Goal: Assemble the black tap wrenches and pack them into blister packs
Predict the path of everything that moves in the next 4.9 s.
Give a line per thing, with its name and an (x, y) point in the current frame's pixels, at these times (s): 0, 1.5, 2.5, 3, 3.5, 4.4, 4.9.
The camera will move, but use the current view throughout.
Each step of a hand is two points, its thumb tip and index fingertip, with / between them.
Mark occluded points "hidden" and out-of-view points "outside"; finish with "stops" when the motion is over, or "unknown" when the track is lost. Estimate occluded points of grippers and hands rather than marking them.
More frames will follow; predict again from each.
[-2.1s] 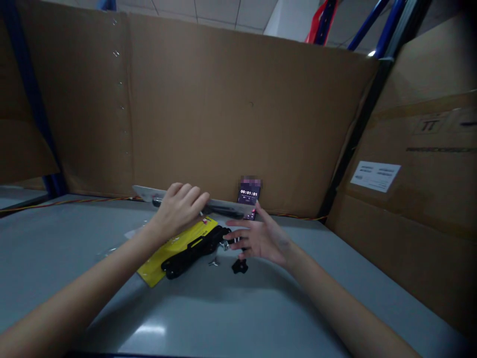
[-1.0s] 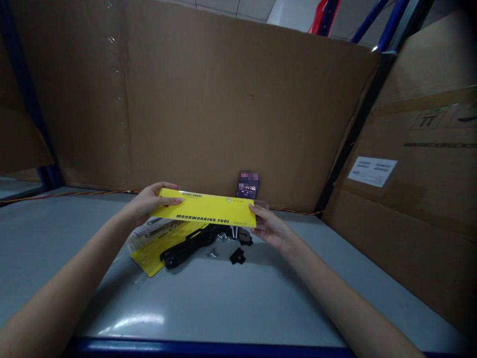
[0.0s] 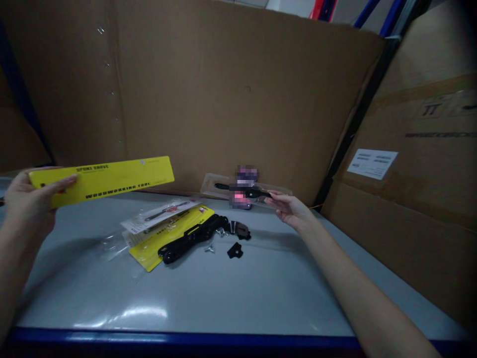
yellow backing card: (104, 180) (161, 214) stops
clear plastic blister: (246, 191) (231, 212) (211, 221) (221, 209) (223, 207) (144, 193) (142, 195)
black two-handled tool body: (247, 192) (222, 219) (213, 218) (216, 220) (220, 225) (217, 211) (221, 208)
left hand: (85, 176)/(70, 170) (215, 230)/(218, 218) (219, 206)/(219, 214) (219, 209)/(214, 215) (222, 213)/(213, 219) (142, 194)/(143, 197) (135, 199)/(139, 202)
right hand: (269, 197)/(269, 192) (236, 212)/(237, 211) (239, 207)/(236, 207) (228, 219)/(235, 207) (229, 229)/(236, 221) (238, 219)/(243, 221) (239, 218)/(243, 219)

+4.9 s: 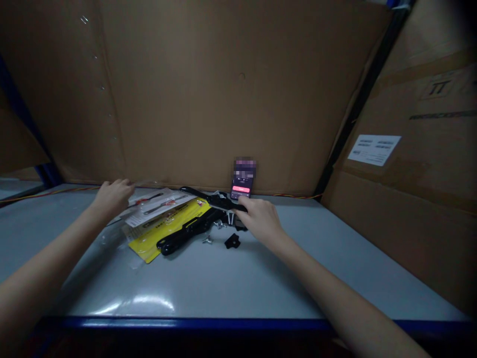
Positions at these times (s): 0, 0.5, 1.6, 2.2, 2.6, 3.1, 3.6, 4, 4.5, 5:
black two-handled tool body: (218, 201) (217, 204) (218, 210) (220, 216) (218, 213) (214, 212) (213, 210) stops
left hand: (132, 195)/(137, 197) (154, 195)/(158, 194) (217, 217)/(225, 211) (222, 226)/(231, 219) (222, 222)/(229, 211) (221, 222)/(227, 211) (222, 218)/(223, 208) stops
right hand: (236, 209)/(240, 211) (235, 211)/(239, 213) (221, 213)/(229, 220) (226, 221)/(230, 226) (222, 219)/(224, 224) (225, 217)/(219, 216) (225, 213)/(217, 209) (228, 216)/(218, 214) stops

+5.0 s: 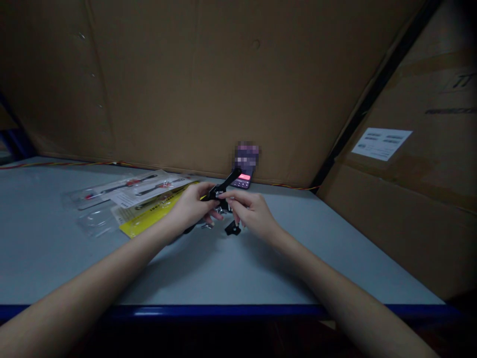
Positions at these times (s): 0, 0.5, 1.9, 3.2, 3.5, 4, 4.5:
black two-handled tool body: (216, 192) (216, 192) (216, 195) (217, 196) (218, 200) (218, 203) (214, 203)
left hand: (222, 203)/(223, 192) (222, 204)/(223, 191) (223, 204)/(224, 194) (226, 205)/(227, 192) (224, 209)/(227, 198) (226, 212)/(227, 201) (221, 210)/(224, 202)
right hand: (230, 200)/(218, 199) (231, 201)/(219, 200) (233, 197)/(225, 195) (224, 202)/(226, 201) (228, 201)/(225, 203) (227, 207)/(223, 209) (223, 208)/(214, 207)

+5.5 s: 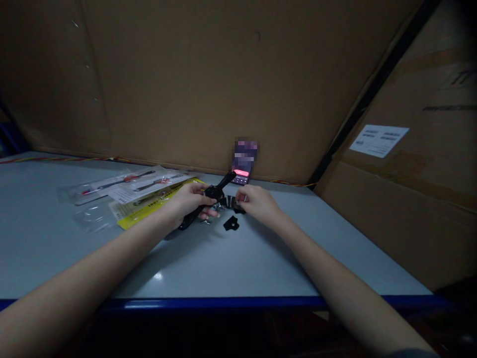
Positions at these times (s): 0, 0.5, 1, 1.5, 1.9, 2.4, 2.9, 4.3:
black two-handled tool body: (212, 195) (214, 199) (219, 205) (219, 212) (217, 212) (215, 210) (205, 191) (209, 220)
flat steel blade: hidden hidden hidden hidden hidden (225, 205) (248, 186) hidden
left hand: (218, 203)/(219, 194) (218, 197)/(219, 196) (228, 212)/(225, 198) (228, 224)/(229, 211) (226, 226)/(230, 209) (225, 223)/(225, 208) (214, 193)/(210, 191) (217, 218)/(217, 218)
right hand: (243, 201)/(238, 201) (239, 197)/(232, 192) (226, 208)/(219, 200) (223, 210)/(224, 206) (222, 211)/(219, 204) (224, 203)/(225, 202) (253, 182)/(256, 183) (225, 218)/(231, 219)

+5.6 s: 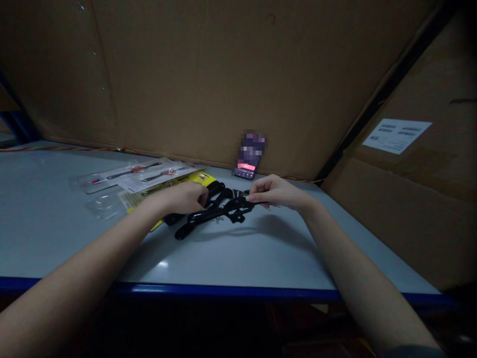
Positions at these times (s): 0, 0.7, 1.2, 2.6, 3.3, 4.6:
black two-handled tool body: (214, 212) (198, 216) stops
black two-handled tool body: (200, 199) (225, 195) (219, 184) (223, 196) (226, 206) (226, 197)
black cap plate: (237, 217) (237, 217) (237, 217) (237, 217) (237, 217) (241, 190)
flat steel blade: hidden hidden (250, 196) (247, 183) (230, 200) (228, 193)
left hand: (207, 212)/(203, 210) (225, 204)/(216, 206) (221, 191)/(211, 195) (226, 209)/(218, 207) (234, 209)/(217, 215) (228, 197)/(218, 204)
right hand: (247, 200)/(254, 204) (244, 180)/(242, 189) (244, 205)/(248, 198) (251, 174)/(245, 171) (229, 196)/(222, 193) (240, 186)/(247, 182)

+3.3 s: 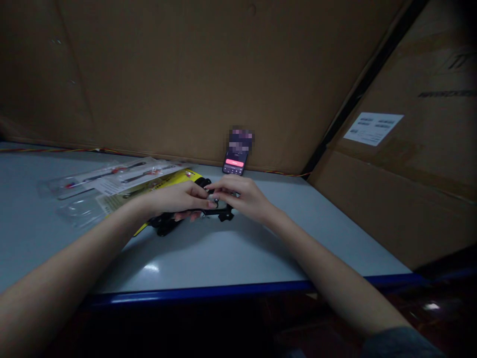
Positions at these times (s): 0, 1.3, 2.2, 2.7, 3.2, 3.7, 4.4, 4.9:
black two-handled tool body: (211, 205) (211, 196) (212, 198) (202, 180) (207, 187) (210, 196) stops
black cap plate: (227, 215) (227, 188) (218, 195) (205, 178) (211, 185) (213, 194) stops
small silver screw: (206, 216) (206, 216) (206, 216) (206, 215) (206, 201) (216, 188) hidden hidden
left hand: (220, 207)/(203, 215) (214, 196)/(204, 204) (216, 200)/(207, 207) (203, 183)/(194, 190) (205, 189)/(196, 197) (213, 195)/(205, 204) (217, 197)/(209, 205) (217, 196)/(211, 204)
right hand: (215, 195)/(208, 192) (225, 184)/(232, 180) (214, 191)/(221, 186) (209, 220)/(207, 215) (210, 208)/(209, 209) (218, 187)/(217, 189) (219, 190)/(215, 191) (220, 190)/(216, 190)

